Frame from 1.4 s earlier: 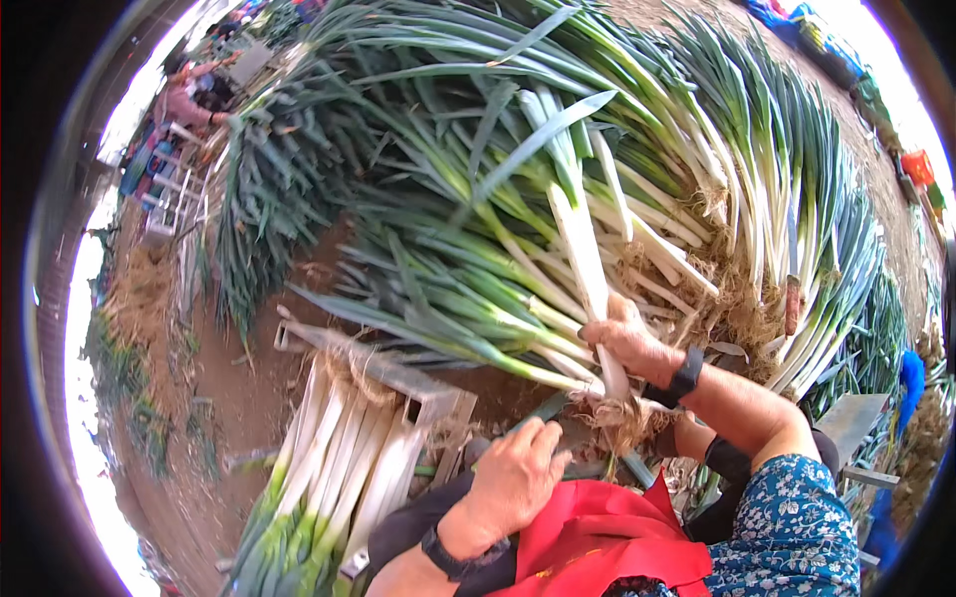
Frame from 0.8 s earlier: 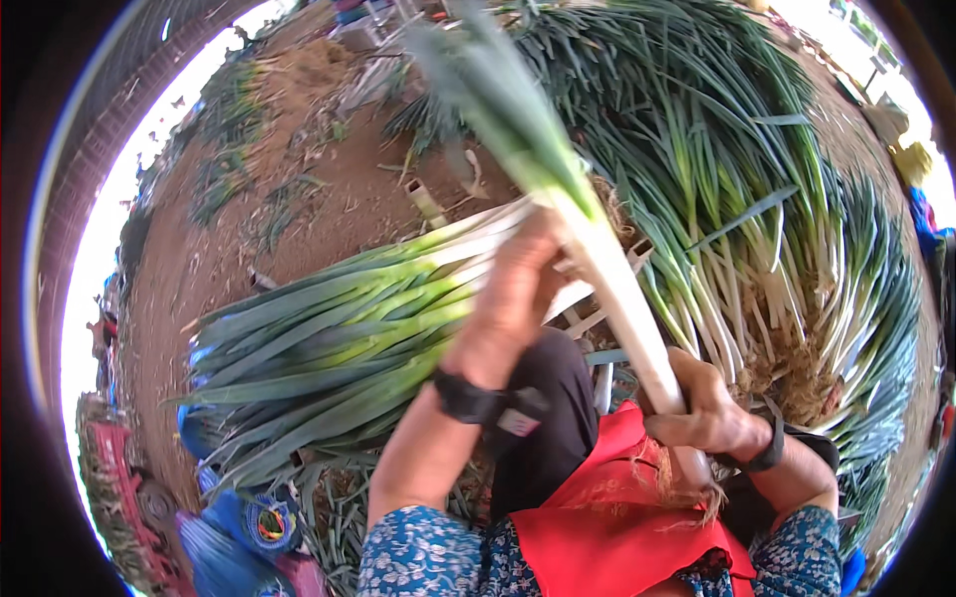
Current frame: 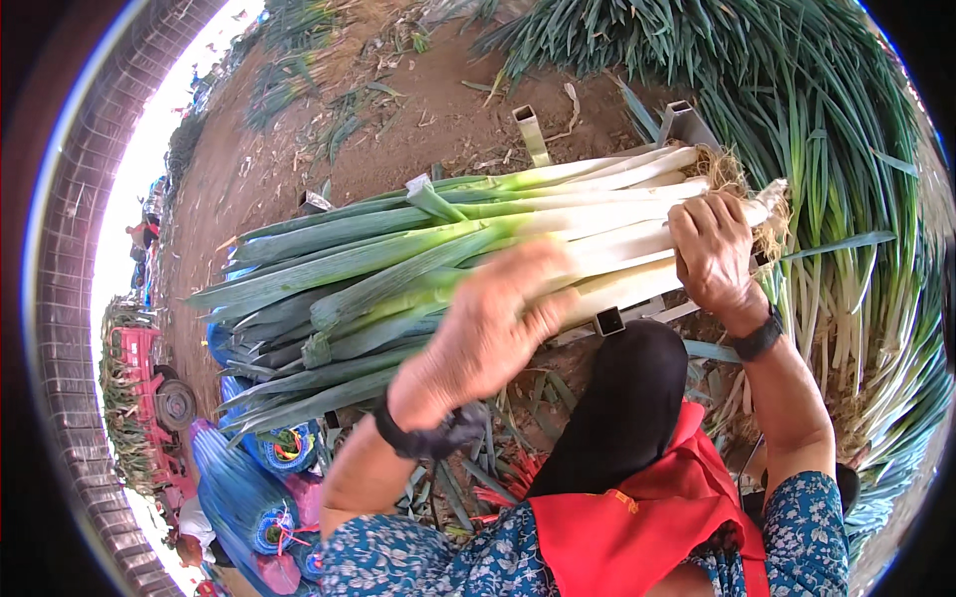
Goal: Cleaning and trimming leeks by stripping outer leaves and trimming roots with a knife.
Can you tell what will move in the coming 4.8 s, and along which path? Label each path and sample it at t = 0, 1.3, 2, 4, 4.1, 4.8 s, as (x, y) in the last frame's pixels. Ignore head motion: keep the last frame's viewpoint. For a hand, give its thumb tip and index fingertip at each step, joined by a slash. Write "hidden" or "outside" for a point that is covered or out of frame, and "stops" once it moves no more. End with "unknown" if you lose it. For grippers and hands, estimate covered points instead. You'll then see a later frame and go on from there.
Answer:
thick leek with long leaves: (523, 246) hidden (521, 18) (522, 189) stops
loose leek leaf: (433, 199) (433, 199) (370, 197) hidden hidden hidden
left hand: (571, 301)/(569, 263) (278, 328)/(265, 310) (426, 279)/(415, 274) (521, 183)/(503, 183) (523, 180)/(506, 182) (520, 206)/(509, 163)

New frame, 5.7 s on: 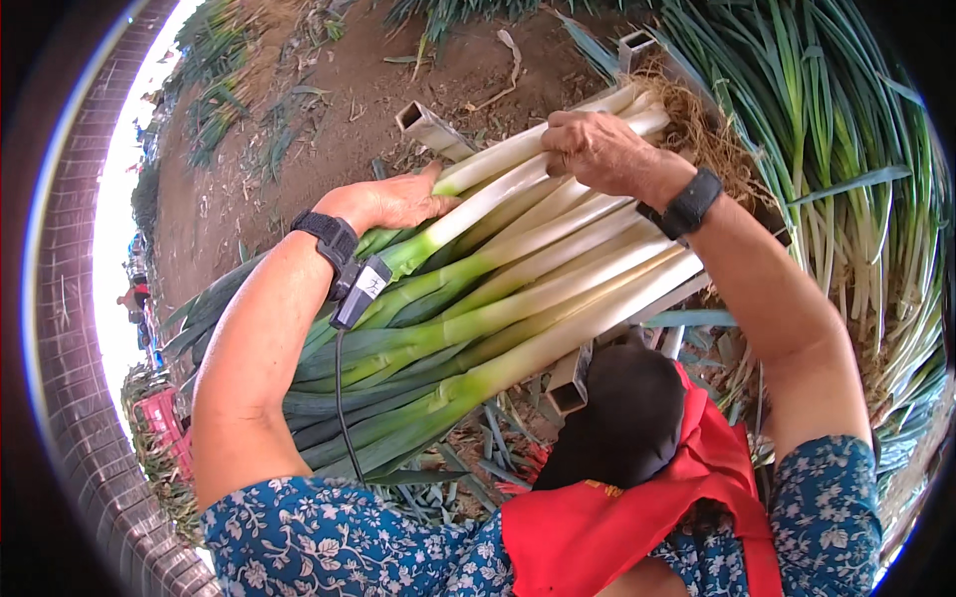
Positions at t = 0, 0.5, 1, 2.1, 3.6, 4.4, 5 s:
leek with torn sheath: hidden hidden hidden hidden hidden (881, 324) (830, 255)
left hand: (464, 207)/(433, 162) (450, 267)/(444, 224) (460, 261)/(470, 222) (464, 253)/(474, 218) (471, 245)/(499, 206) (836, 340)/(850, 318) (866, 294)/(863, 283)
right hand: (555, 168)/(558, 167) (568, 191)/(570, 170) (560, 211)/(593, 185) (546, 163)/(530, 150) (549, 206)/(546, 198) (703, 381)/(700, 374) (780, 336)/(787, 331)

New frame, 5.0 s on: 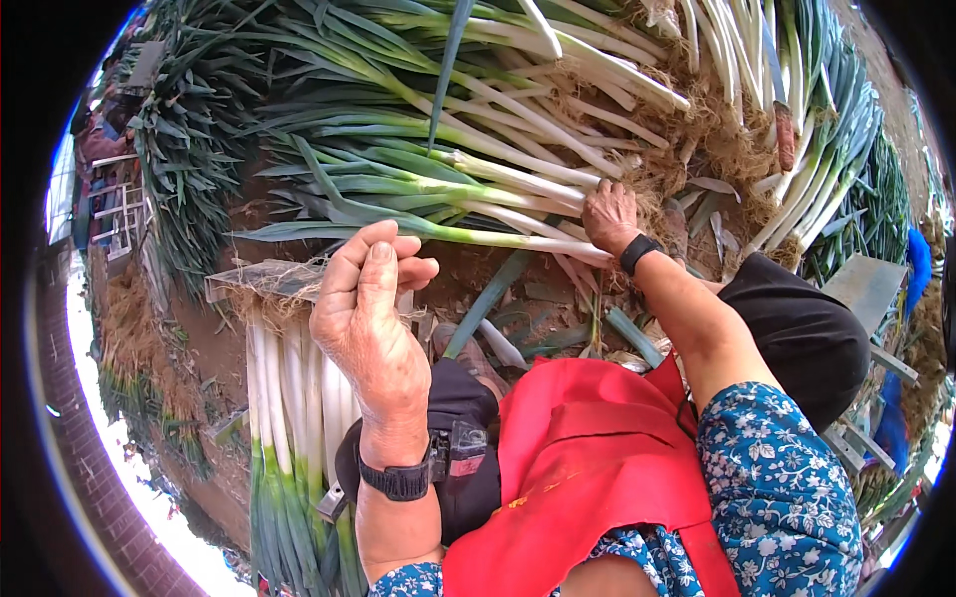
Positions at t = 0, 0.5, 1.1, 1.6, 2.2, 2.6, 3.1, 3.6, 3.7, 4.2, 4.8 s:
leek with torn sheath: (456, 161) (438, 193) (459, 181) stops
thick white-stemmed leek: (471, 134) (471, 134) (434, 132) (396, 143) (390, 264) (340, 206) (413, 175) (413, 175) (413, 175) (397, 181) (296, 503)
thin leek: hidden hidden hidden hidden hidden hidden (484, 17) (479, 49) (478, 67) (451, 136) hidden
left hand: (380, 246)/(387, 225) (358, 274)/(368, 254) (386, 265)/(400, 251) (394, 224)/(405, 209) (442, 254)/(457, 249) (404, 281)/(398, 253) (487, 250)/(497, 239) (512, 228)/(517, 221) (501, 215)/(505, 209) (479, 226)/(482, 226) (253, 451)/(279, 416)
right hand: (588, 218)/(593, 203) (558, 265)/(566, 260) (576, 199)/(577, 182) (562, 214)/(563, 193) (588, 377)/(590, 351) (538, 336)/(539, 311) (567, 168)/(567, 157) (582, 134)/(589, 126) (555, 165)/(562, 168) (550, 220)/(555, 190) (467, 540)/(454, 504)

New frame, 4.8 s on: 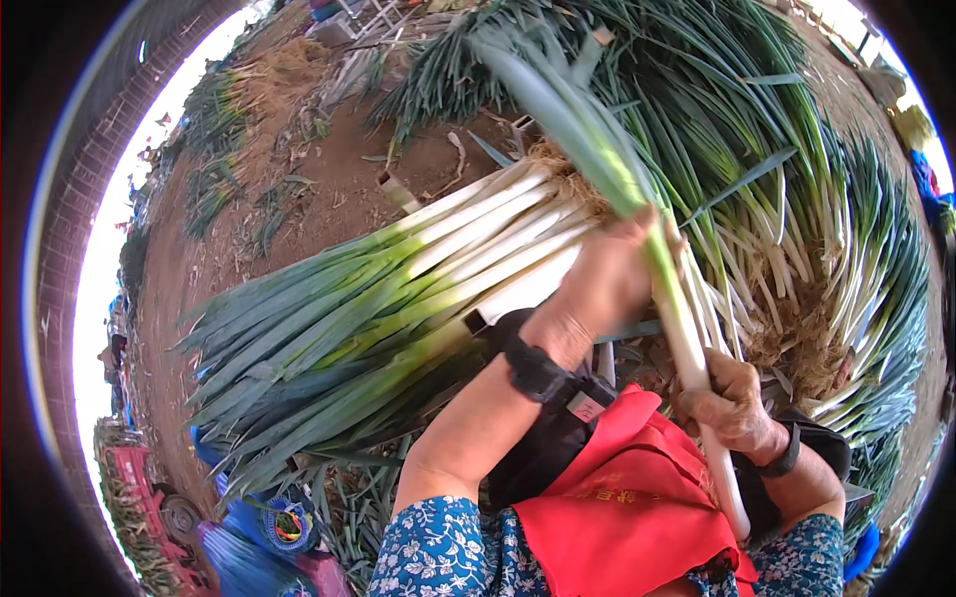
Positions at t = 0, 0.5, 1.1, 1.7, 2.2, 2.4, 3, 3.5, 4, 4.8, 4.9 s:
thick white-stemmed leek: (654, 254) (377, 246) (423, 222) (625, 201) hidden hidden hidden hidden hidden hidden hidden
bunch of long leeks: hidden hidden hidden (753, 212) (745, 200) (732, 213) (716, 247) (789, 269) (635, 257) (388, 254) (361, 211)
left hand: (646, 207)/(654, 219) (369, 299)/(365, 277) (382, 260)/(382, 240) (729, 354)/(741, 332) (738, 363)/(748, 339) (735, 365)/(748, 341) (713, 371)/(725, 350) (750, 286)/(740, 297) (579, 208)/(586, 165) (354, 282)/(338, 258) (336, 233)/(323, 221)
right hand: (681, 394)/(674, 371) (491, 212)/(469, 198) (478, 211)/(478, 209) (746, 282)/(746, 277) (764, 283)/(771, 279) (739, 303)/(749, 301) (725, 307)/(728, 305) (798, 371)/(770, 371) (710, 451)/(706, 431) (498, 224)/(494, 192) (475, 183)/(470, 159)

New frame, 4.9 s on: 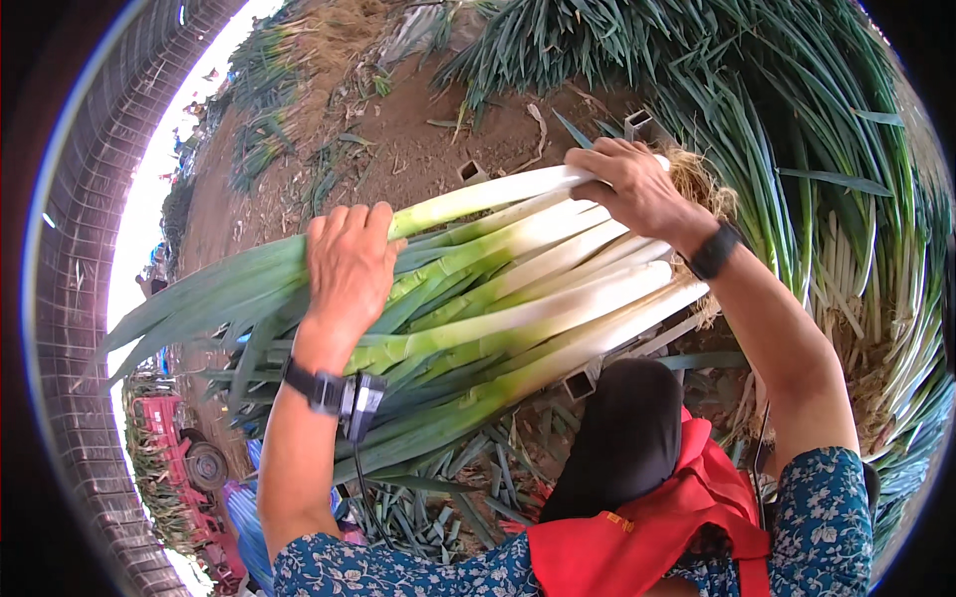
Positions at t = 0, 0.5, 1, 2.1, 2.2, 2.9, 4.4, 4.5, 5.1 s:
bunch of long leeks: (433, 213) (484, 227) (463, 246) (483, 224) (481, 220) (454, 235) (454, 235) (454, 235) hidden
slender long leek: hidden hidden hidden (795, 254) (795, 254) (781, 265) (794, 272) (799, 275) (680, 261)
left hand: (401, 243)/(385, 227) (463, 244)/(442, 241) (459, 238)/(436, 236) (455, 241)/(477, 229) (449, 244)/(473, 232) (437, 237)/(447, 218) (437, 247)/(440, 221) (443, 245)/(444, 217) (685, 341)/(675, 282)
right hand: (578, 193)/(575, 162) (571, 187)/(575, 171) (508, 257)/(487, 229) (539, 212)/(532, 206) (537, 216)/(531, 209) (787, 347)/(793, 336) (776, 338)/(768, 348) (774, 350)/(767, 360) (722, 430)/(736, 419)

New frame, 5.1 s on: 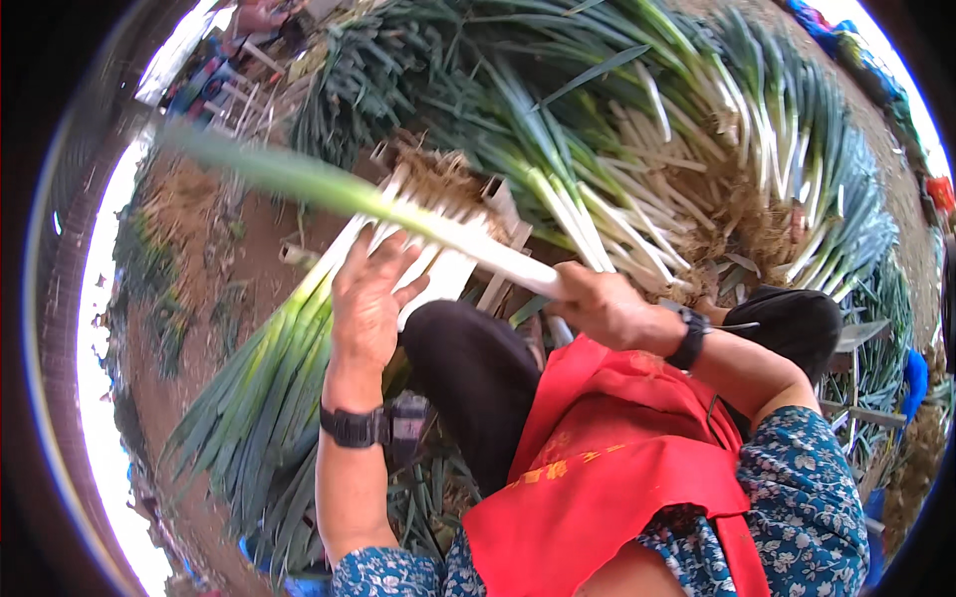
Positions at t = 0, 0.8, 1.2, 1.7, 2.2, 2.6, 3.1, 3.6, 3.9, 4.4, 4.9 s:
slender long leek: (411, 219) (561, 136) (600, 178) stops
small leek with bent leaf: (638, 74) (638, 74) (638, 74) (640, 68) (622, 175) (609, 192) hidden hidden hidden hidden hidden
bunch of trimmed leeks: hidden hidden hidden hidden hidden (823, 294) (823, 294) (823, 294) (823, 291) (821, 289) (828, 262)
left hand: (378, 252)/(384, 231) (642, 217)/(647, 216) (690, 239)/(688, 232) (686, 208)/(687, 197) (687, 237)/(684, 230) (687, 257)/(688, 246) (676, 260)/(674, 252) (615, 250)/(610, 248) (646, 242)/(635, 245) (650, 255)/(645, 258) (650, 251)/(642, 253)
right hand: (555, 311)/(561, 295) (614, 220)/(628, 220) (656, 178)/(662, 167) (631, 114)/(633, 120) (611, 273)/(615, 266) (615, 290)/(619, 280) (842, 201)/(838, 202) (796, 285)/(813, 306) (796, 284)/(815, 307) (796, 279)/(806, 294) (820, 243)/(817, 251)

